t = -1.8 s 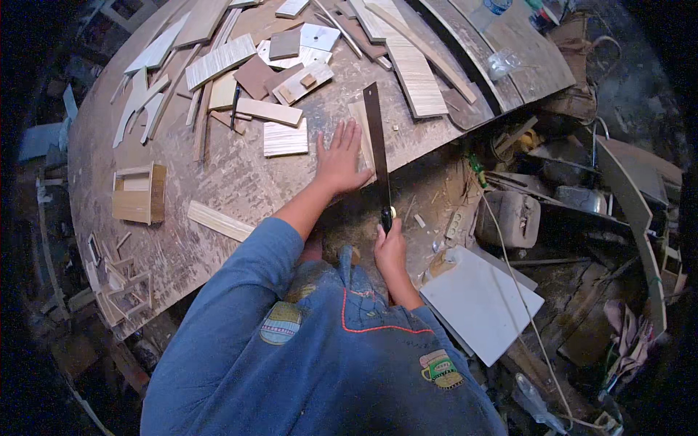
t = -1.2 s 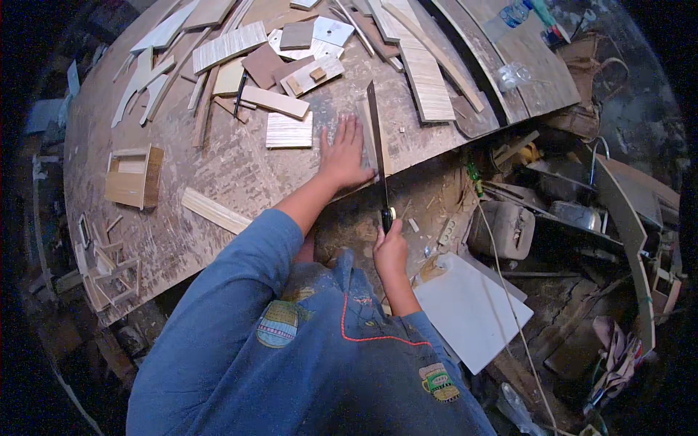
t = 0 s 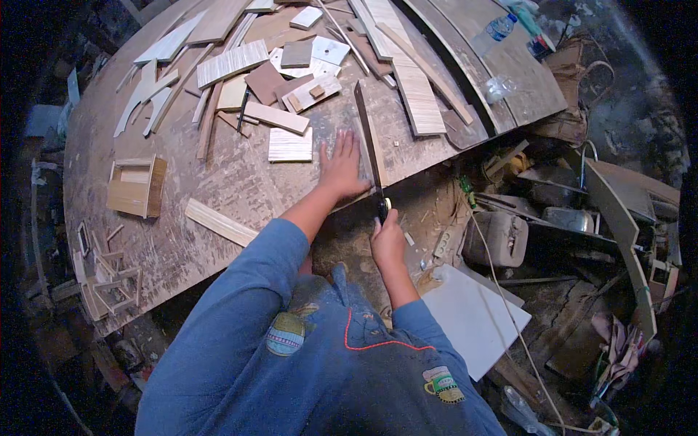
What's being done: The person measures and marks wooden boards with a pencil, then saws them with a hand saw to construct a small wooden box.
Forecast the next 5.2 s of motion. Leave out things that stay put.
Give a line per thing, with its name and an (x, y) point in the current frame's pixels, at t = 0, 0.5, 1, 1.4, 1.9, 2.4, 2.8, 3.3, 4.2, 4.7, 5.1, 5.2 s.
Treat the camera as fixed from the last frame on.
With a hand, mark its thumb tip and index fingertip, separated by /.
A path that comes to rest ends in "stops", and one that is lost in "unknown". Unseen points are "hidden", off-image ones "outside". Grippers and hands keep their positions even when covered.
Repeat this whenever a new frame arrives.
hand saw with black and orange handle: (377, 177) (375, 179) (379, 177) (379, 169) (376, 165) (415, 182) (384, 195) (378, 191) (409, 211) (410, 241) stops
thin tan wooden slat: (371, 150) (371, 150) (371, 150) (371, 150) (371, 150) (371, 150) (371, 150) (371, 150) (371, 150) (378, 151) (351, 145) (334, 151)
right hand: (377, 222)/(389, 219) (376, 220)/(388, 217) (378, 221)/(391, 217) (378, 207)/(390, 204) (377, 202)/(388, 198) (398, 213)/(405, 211) (385, 239)/(395, 235) (379, 237)/(390, 232) (394, 243)/(403, 236) (398, 272)/(405, 267) stops

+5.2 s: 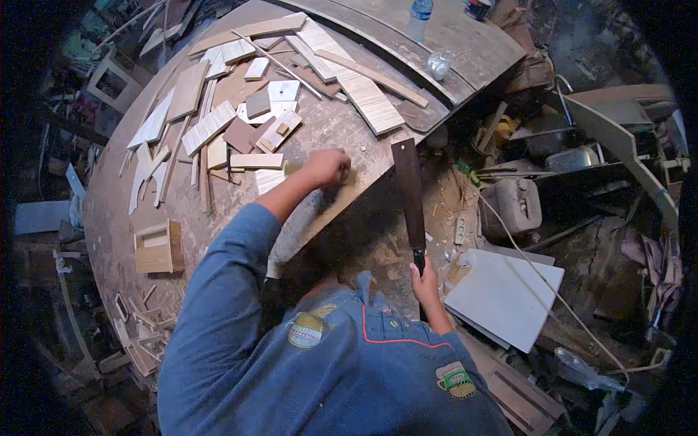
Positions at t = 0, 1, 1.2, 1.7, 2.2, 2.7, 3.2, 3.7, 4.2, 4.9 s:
hand saw with black and orange handle: (417, 232) (396, 212) (394, 213) (391, 206) (380, 204) (376, 199) (371, 200) (376, 197) stops
thin tan wooden slat: (308, 172) (323, 159) (333, 177) (329, 147) (343, 170) (348, 179) stops
left hand: (342, 175)/(344, 168) (334, 158)/(335, 151) (341, 197)/(343, 192) (333, 152)/(330, 148) (331, 159)/(323, 155) (345, 178)/(329, 153) (345, 176)/(329, 152) (347, 179)/(328, 150) (350, 183)/(328, 150) (352, 187)/(329, 150)
right hand: (411, 264)/(417, 260) (395, 249)/(402, 244) (396, 248)/(403, 242) (396, 243)/(402, 237) (389, 242)/(397, 235) (388, 238)/(397, 233) (390, 240)/(399, 235) (388, 232)/(395, 228) (392, 233)/(400, 227) (390, 240)/(399, 235)

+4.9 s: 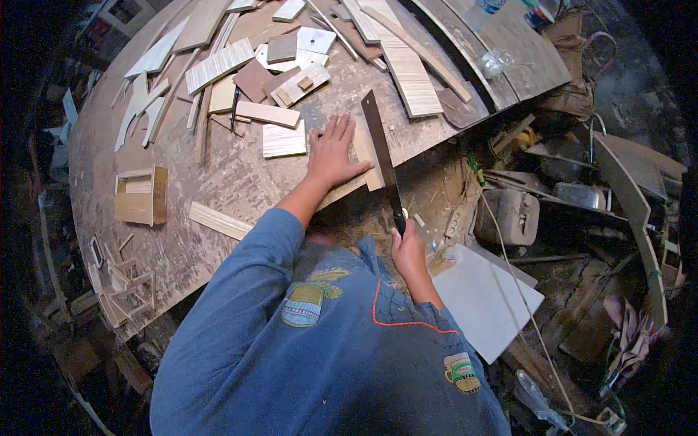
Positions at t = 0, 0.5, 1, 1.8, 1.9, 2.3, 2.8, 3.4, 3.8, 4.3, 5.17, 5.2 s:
hand saw with black and orange handle: (392, 189) (386, 196) (385, 195) (384, 184) (385, 177) (384, 175) (420, 71) (433, 46) stops
long pale striped plank: (224, 222) (224, 222) (224, 222) (224, 222) (224, 222) (224, 222) (224, 222) (224, 222) (224, 222) (224, 222) (229, 207) (232, 200)
right hand: (394, 230)/(404, 226) (394, 234)/(404, 231) (394, 232)/(404, 228) (392, 225)/(403, 221) (392, 220)/(402, 215) (392, 219)/(403, 213) (423, 109)/(433, 98) (366, 81)/(364, 58) (322, 77)/(318, 51) (293, 127)/(288, 110) (260, 225)/(244, 194) (261, 220)/(245, 188)

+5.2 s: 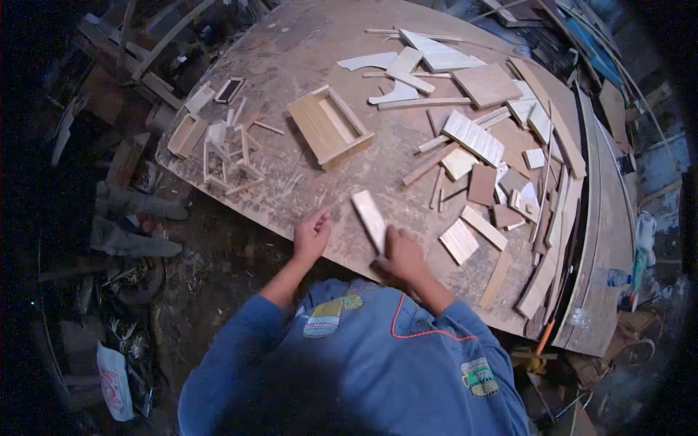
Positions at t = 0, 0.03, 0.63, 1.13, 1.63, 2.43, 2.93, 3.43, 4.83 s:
long pale striped plank: (373, 223) (380, 222) (416, 227) (416, 227) (416, 227) (416, 227) hidden hidden hidden
half-covered wooden box: (330, 126) (330, 126) (323, 127) (329, 131) (331, 132) (318, 115) (312, 113) stops
left hand: (328, 224)/(330, 213) (323, 220)/(323, 207) (315, 146)/(301, 145) (317, 148)/(311, 146) (312, 145)/(310, 146) (304, 119)/(286, 112) (263, 220)/(257, 208) (236, 207)/(227, 195) (239, 206)/(233, 195)
right hand: (380, 261)/(393, 231) (385, 259)/(399, 229) (389, 156)/(394, 140) (353, 124)/(354, 121) (353, 125)/(354, 124) (346, 114)/(348, 106) (319, 167)/(316, 159) (271, 191)/(272, 177) (266, 153)/(269, 148)

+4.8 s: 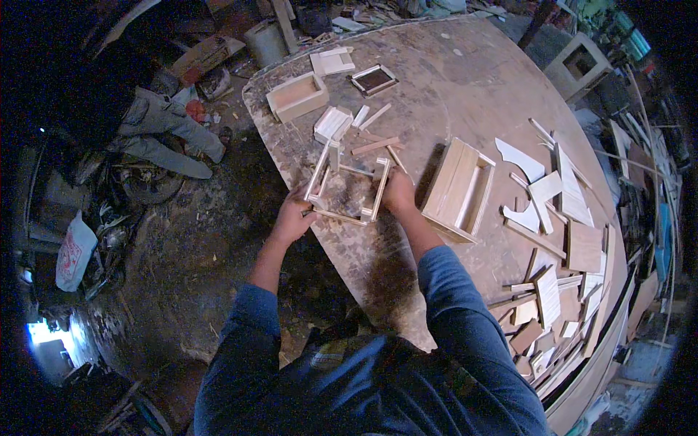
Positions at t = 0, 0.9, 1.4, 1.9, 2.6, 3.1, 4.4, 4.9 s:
right hand: (379, 182)/(384, 177) (375, 185)/(384, 179) (373, 185)/(381, 176) (374, 185)/(378, 171) (375, 184)/(379, 172) (392, 217)/(395, 207) (327, 212)/(334, 210) (331, 222)/(337, 216)

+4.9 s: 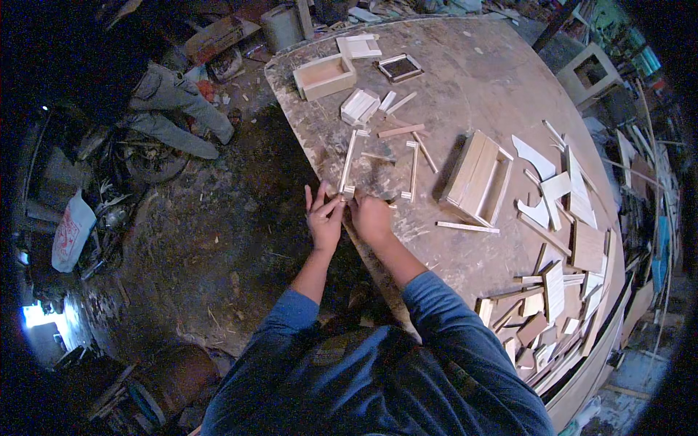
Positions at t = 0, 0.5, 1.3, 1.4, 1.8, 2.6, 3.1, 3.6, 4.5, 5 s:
open frame of wooden sticks: (380, 169) (379, 171) (386, 193) (392, 203) (405, 249) (407, 244) (422, 268) (430, 268) (425, 272) (425, 272)
left hand: (341, 205)/(340, 195) (345, 214)/(338, 194) (349, 232)/(347, 220) (353, 243)/(353, 229) (360, 281)/(366, 264) (360, 236)/(363, 222) (390, 249)/(391, 237) (384, 238)/(388, 237) (427, 175)/(421, 166) (444, 185)/(445, 178)
right hand: (352, 204)/(359, 199) (400, 227)/(402, 215) (402, 233)/(406, 222) (408, 242)/(411, 231) (421, 277)/(421, 262) (418, 228)/(417, 220) (437, 255)/(438, 250) (461, 256)/(465, 244) (493, 200)/(486, 197) (486, 234)/(489, 228)

